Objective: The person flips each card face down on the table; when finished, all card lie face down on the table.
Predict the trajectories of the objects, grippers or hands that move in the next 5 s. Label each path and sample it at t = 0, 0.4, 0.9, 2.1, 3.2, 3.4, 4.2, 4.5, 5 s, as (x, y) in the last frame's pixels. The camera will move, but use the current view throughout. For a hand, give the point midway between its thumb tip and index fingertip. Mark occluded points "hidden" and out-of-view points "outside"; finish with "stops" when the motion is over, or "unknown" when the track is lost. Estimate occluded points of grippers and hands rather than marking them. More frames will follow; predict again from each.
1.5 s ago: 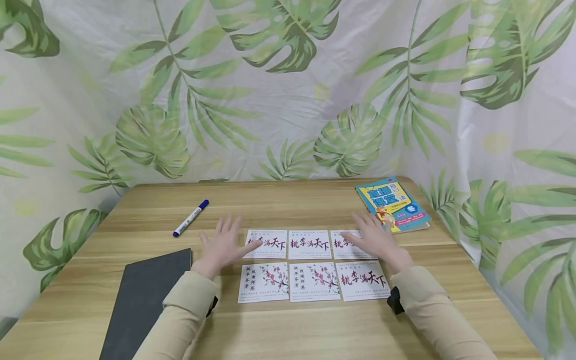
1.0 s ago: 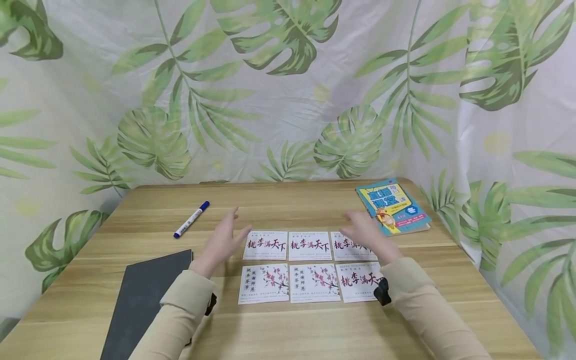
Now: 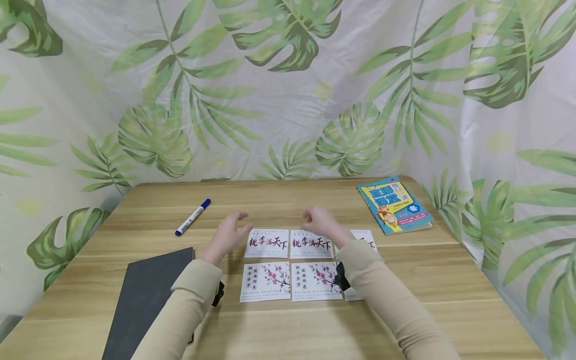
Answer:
white card with red calligraphy: (267, 243) (267, 243) (267, 243) (268, 243) (266, 241) (267, 241) (265, 233) stops
left hand: (241, 218) (246, 226) (246, 229) (249, 234) (249, 235) (251, 238) (252, 233) (253, 228) (248, 216)
right hand: (292, 222) (279, 228) (274, 231) (273, 238) (274, 221) (276, 223) (263, 226) (260, 228) (256, 233)

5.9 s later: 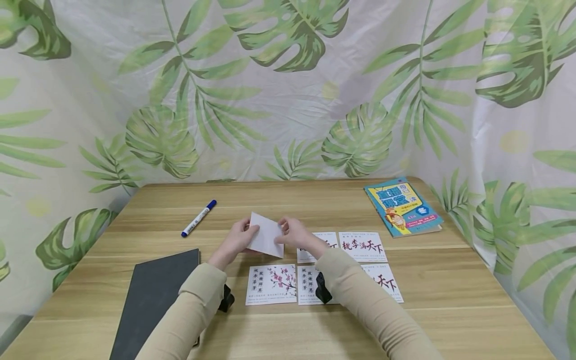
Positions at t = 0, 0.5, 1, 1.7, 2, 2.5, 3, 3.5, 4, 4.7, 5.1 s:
white card with red calligraphy: (265, 235) (267, 236) (271, 243) stops
left hand: (249, 223) (247, 226) (248, 232) (251, 237) (255, 231) (290, 229) (297, 238) (297, 239) (297, 238) (298, 239) (302, 237)
right hand: (266, 232) (273, 226) (274, 230) (275, 239) (293, 227) (321, 231) (318, 238) (318, 239) (319, 237) (321, 230) (319, 218)

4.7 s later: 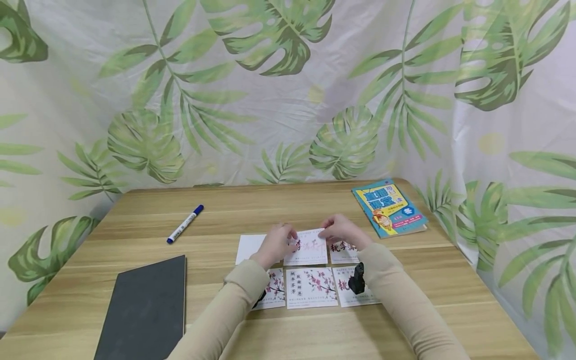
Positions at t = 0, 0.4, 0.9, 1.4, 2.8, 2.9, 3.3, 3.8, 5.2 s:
white card with red calligraphy: (306, 247) (307, 243) (314, 237) (309, 239) (309, 246) (308, 246) (307, 249) (307, 249) (302, 247)
left hand: (286, 242) (290, 240) (296, 230) (290, 220) (282, 233) (282, 233) (281, 233) (283, 241) (326, 232)
right hand: (309, 233) (307, 221) (307, 215) (296, 230) (308, 231) (307, 232) (304, 237) (304, 239) (350, 235)

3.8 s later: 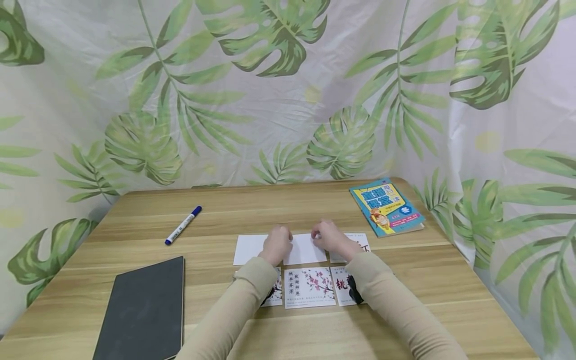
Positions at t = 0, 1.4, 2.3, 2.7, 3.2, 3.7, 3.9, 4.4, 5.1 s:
white card with red calligraphy: (349, 247) (349, 247) (350, 247) (350, 247) (350, 247) (350, 245) (351, 244) (355, 236) (349, 238)
left hand: (280, 241) (323, 232) (326, 240) (326, 239) (327, 238) (326, 238) (326, 241) (333, 235) (331, 216)
right hand: (302, 239) (348, 234) (346, 239) (345, 241) (346, 237) (352, 234) (352, 230) (351, 215) (338, 224)

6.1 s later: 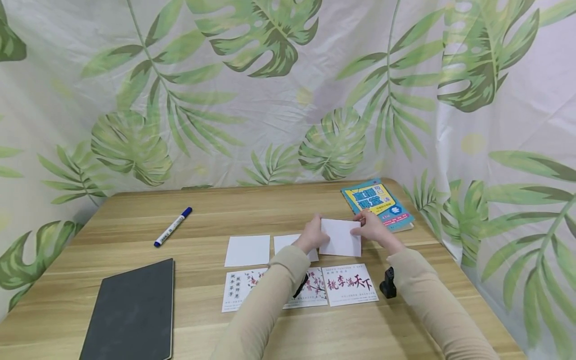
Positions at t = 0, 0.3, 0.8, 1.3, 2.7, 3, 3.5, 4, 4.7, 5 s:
left hand: (314, 227) (316, 232) (316, 237) (320, 238) (330, 265) (329, 271) stops
right hand: (341, 224) (341, 226) (340, 229) (339, 233) (356, 263) (354, 266) (351, 272) (351, 274) (356, 273) (355, 266)

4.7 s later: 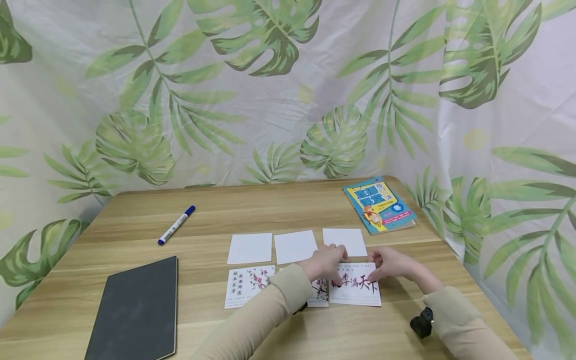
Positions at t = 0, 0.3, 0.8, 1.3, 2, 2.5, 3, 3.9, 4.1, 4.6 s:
white card with red calligraphy: (355, 283) (357, 280) (363, 274) (370, 271) (362, 275) (354, 279) (360, 279) (362, 283) stops
left hand: (333, 271) (334, 269) (342, 266) (348, 254) (346, 252) (336, 256) (335, 263) (334, 271) (335, 271) (302, 262)
right hand: (358, 270) (357, 263) (361, 248) (359, 247) (346, 258) (350, 263) (358, 262) (356, 266) (356, 266) (336, 260)

